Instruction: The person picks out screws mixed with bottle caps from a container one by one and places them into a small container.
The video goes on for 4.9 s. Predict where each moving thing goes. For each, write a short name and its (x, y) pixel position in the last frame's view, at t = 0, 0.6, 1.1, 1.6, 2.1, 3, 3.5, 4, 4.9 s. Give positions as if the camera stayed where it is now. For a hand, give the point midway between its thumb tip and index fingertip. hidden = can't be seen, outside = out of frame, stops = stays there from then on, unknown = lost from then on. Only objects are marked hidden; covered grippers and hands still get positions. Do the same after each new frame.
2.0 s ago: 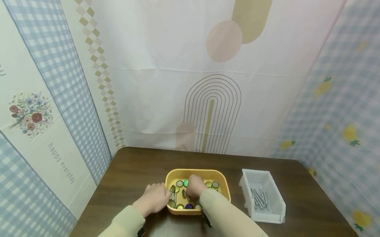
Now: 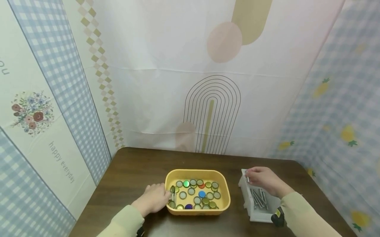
short silver screw: (248, 178) (252, 187) (253, 193) (253, 193) hidden hidden hidden hidden hidden
right hand: (247, 173) (254, 187) (256, 192) (258, 192) (254, 179) (180, 199) (181, 199) stops

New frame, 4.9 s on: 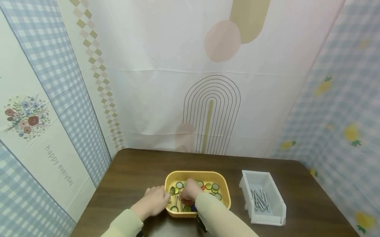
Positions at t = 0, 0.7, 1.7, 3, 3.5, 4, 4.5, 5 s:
long silver screw: (180, 203) (183, 202) (218, 178) (255, 184) (255, 190) (253, 192) (253, 195) (254, 198)
right hand: (183, 199) (188, 197) (218, 175) (257, 182) (257, 188) (256, 190) (257, 192) (259, 195)

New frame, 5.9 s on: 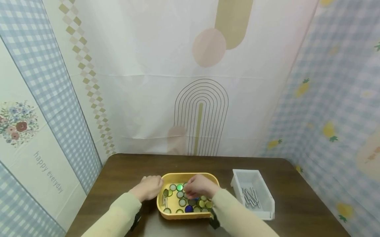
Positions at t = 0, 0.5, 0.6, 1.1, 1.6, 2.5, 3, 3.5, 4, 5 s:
silver screw: (166, 202) (166, 202) (166, 202) (178, 201) (178, 201) (177, 199) (177, 200) (186, 188) (213, 182) (244, 185)
right hand: (187, 191) (173, 204) (173, 204) (181, 198) (181, 199) (181, 198) (181, 198) (189, 190) (214, 182) (249, 186)

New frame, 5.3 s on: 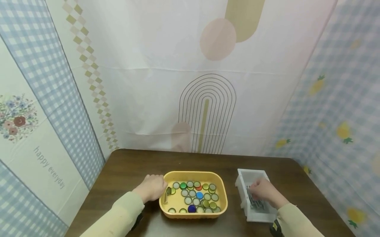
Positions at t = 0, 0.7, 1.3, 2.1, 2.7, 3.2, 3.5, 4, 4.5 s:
silver screw: (166, 198) (166, 198) (166, 198) (166, 198) (167, 199) (174, 199) (175, 200) (174, 199) (183, 185)
right hand: (255, 191) (255, 194) (252, 181) (182, 190) (172, 202) (179, 200) (179, 200) (178, 199) (186, 187)

